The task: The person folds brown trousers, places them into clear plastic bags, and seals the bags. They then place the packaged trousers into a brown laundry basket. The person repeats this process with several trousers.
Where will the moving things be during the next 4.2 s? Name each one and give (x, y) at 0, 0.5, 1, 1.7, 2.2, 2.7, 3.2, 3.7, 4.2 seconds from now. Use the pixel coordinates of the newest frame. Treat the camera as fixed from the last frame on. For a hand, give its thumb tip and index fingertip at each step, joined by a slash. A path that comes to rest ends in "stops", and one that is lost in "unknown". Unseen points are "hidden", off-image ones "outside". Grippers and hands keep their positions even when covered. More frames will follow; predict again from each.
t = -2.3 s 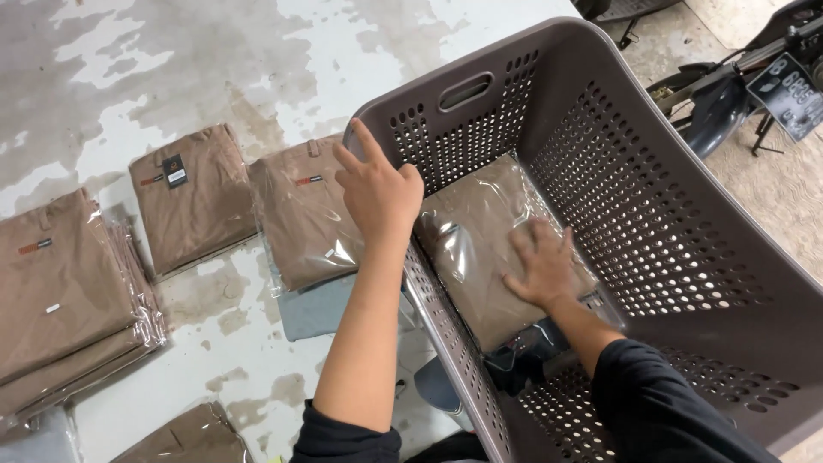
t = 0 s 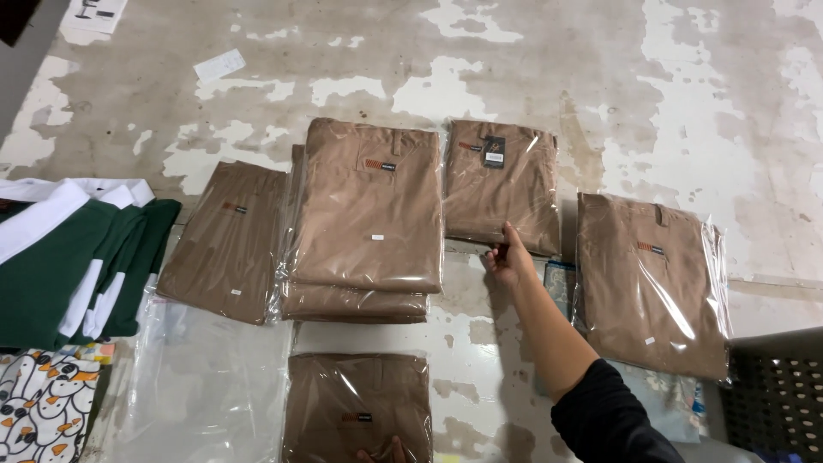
bagged brown trousers with black hang tag: (502, 186) (512, 287) outside outside outside outside outside outside outside
right hand: (507, 221)/(499, 238) (514, 324)/(520, 329) outside outside outside outside outside outside outside

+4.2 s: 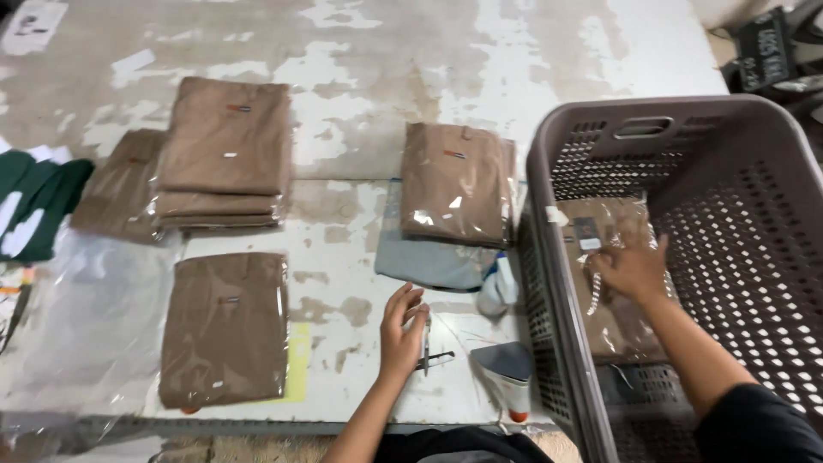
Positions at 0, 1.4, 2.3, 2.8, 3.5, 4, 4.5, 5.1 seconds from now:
folded brown trousers with orange label: (122, 184) (130, 179) (253, 348) (319, 337) (201, 285) (262, 301) stops
clear plastic garment bag: (122, 186) (130, 181) (253, 350) (319, 339) (201, 288) (263, 303) stops
left hand: (421, 310)/(421, 293) (137, 215)/(130, 223) (225, 407)/(230, 386) (280, 391)/(289, 386) (213, 357)/(216, 336) (247, 414)/(236, 389) (222, 400)/(224, 382) (218, 381)/(221, 381)
right hand: (592, 252)/(610, 219) (304, 371)/(311, 360) (306, 335)/(329, 310) (356, 341)/(367, 319) (330, 327)/(332, 328) (356, 355)/(363, 343) (277, 382)/(266, 367) (268, 375)/(269, 372)

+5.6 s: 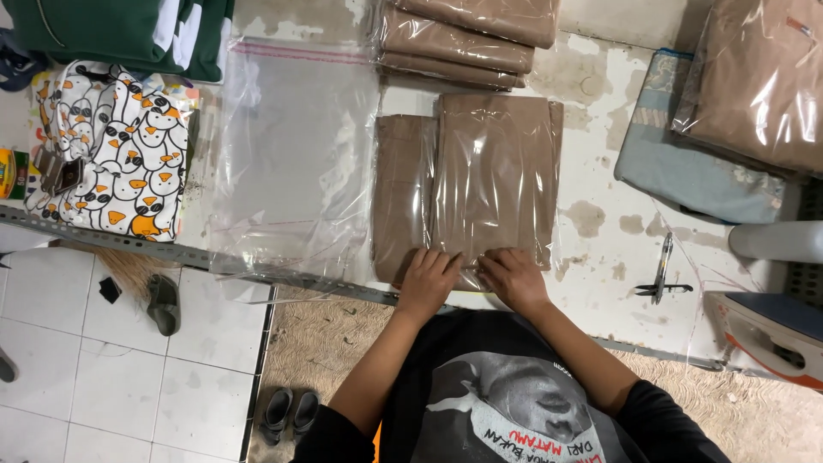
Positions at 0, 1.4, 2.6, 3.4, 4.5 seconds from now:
left hand: (458, 273)/(461, 259) (464, 267)/(466, 269) (474, 261)/(478, 254) (466, 254)/(470, 250) (425, 284)/(426, 276)
right hand: (478, 271)/(479, 260) (487, 273)/(482, 269) (478, 284)/(485, 288) (483, 293)/(483, 287) (519, 287)/(517, 273)

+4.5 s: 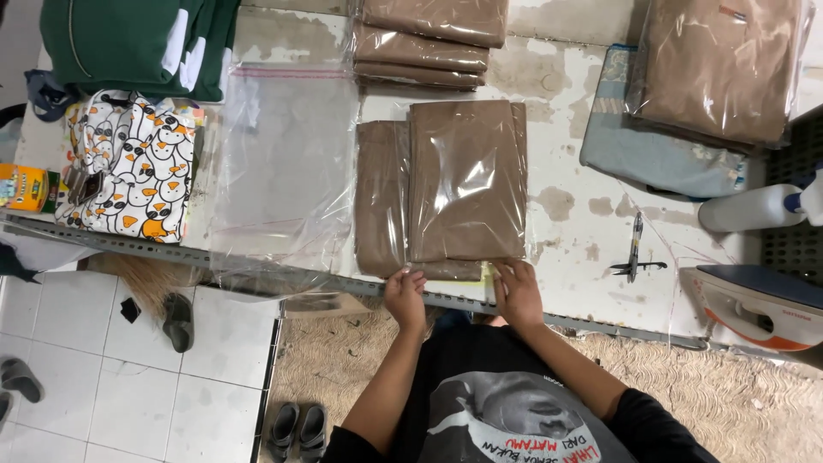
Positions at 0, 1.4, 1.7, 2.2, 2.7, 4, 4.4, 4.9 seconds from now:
folded brown trousers with orange label: (468, 181) (467, 181) (470, 185) (472, 185) (475, 185) (385, 228) (490, 215) (487, 211)
clear plastic garment bag: (468, 188) (477, 196) (477, 198) (468, 194) (463, 192) (252, 202) (272, 203) (278, 197)
left hand: (407, 276)/(408, 269) (409, 279)/(411, 275) (408, 278)/(413, 278) (417, 281)/(422, 277) (409, 279)/(414, 276) (219, 193)/(260, 141) (164, 200)/(205, 168) (297, 267)/(305, 275)
right hand: (495, 275)/(492, 262) (534, 272)/(525, 275) (529, 273)/(532, 269) (459, 269)/(453, 246) (461, 254)/(449, 235) (429, 279)/(410, 270) (589, 262)/(562, 243) (404, 213)/(433, 196)

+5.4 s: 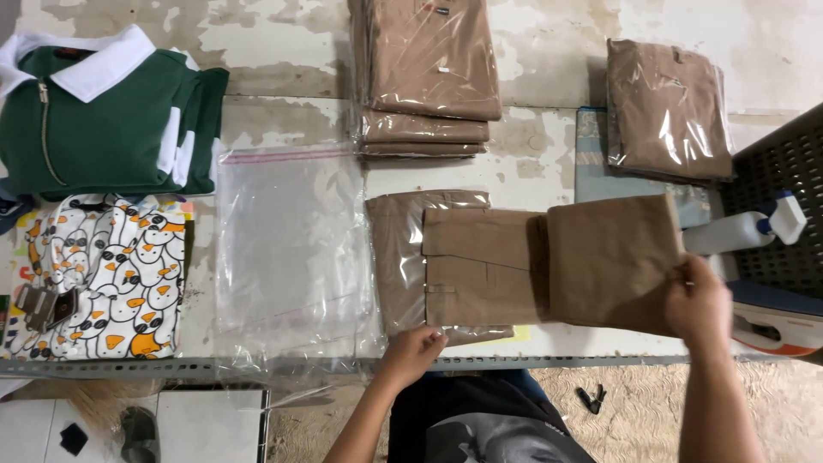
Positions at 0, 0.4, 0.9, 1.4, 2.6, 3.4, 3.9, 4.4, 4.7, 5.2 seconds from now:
folded brown trousers with orange label: (547, 268) (611, 273) (576, 272) (535, 270) (575, 278) (572, 280) (567, 279) (525, 290) (505, 288) (519, 287)
left hand: (447, 339)/(446, 347) (551, 311)/(556, 283) (547, 263)/(548, 252) (528, 260)/(532, 256) (527, 276)/(500, 258) (494, 274)/(470, 263) (491, 271)/(459, 267) (457, 285)/(423, 276) (420, 294)/(390, 289) (422, 292)/(388, 290)
right hand: (677, 277)/(672, 265) (817, 271)/(804, 251) (666, 260)/(655, 235) (573, 259)/(560, 241) (701, 300)/(702, 280) (648, 291)/(648, 278) (644, 294)/(654, 282) (619, 292)/(628, 281) (586, 265)/(590, 250) (602, 247)/(614, 231)

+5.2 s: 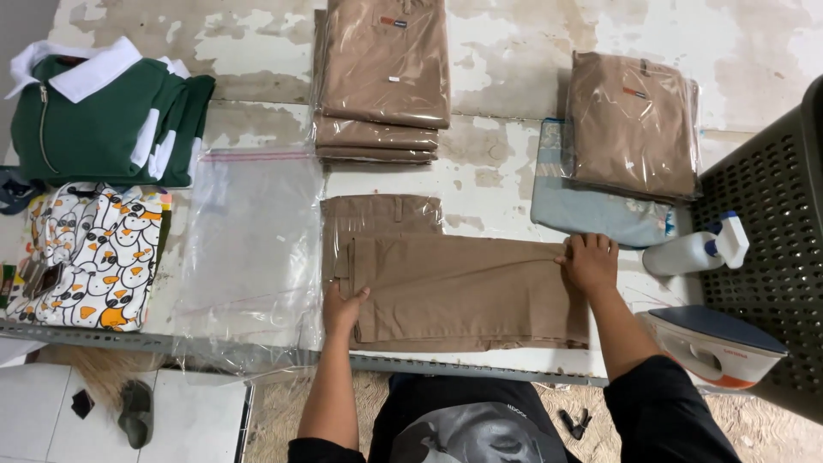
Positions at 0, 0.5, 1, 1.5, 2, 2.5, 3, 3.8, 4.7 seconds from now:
folded brown trousers with orange label: (473, 292) (474, 290) (478, 292) (400, 288) (401, 289) (407, 284) (405, 281) (411, 283) (460, 285)
left hand: (364, 287)/(336, 283) (401, 293)/(383, 263) (466, 315)/(469, 283) (353, 258)/(382, 246) (355, 278)/(337, 256) (386, 271)/(368, 240) (356, 251)/(351, 225) (375, 279)/(364, 280) (401, 220)/(417, 227)
right hand: (557, 258)/(572, 242) (546, 294)/(560, 270) (568, 294)/(584, 288) (372, 304)/(390, 264) (429, 266)/(438, 238) (428, 271)/(443, 240) (419, 332)/(418, 297) (399, 349)/(417, 292) (539, 231)/(530, 238)

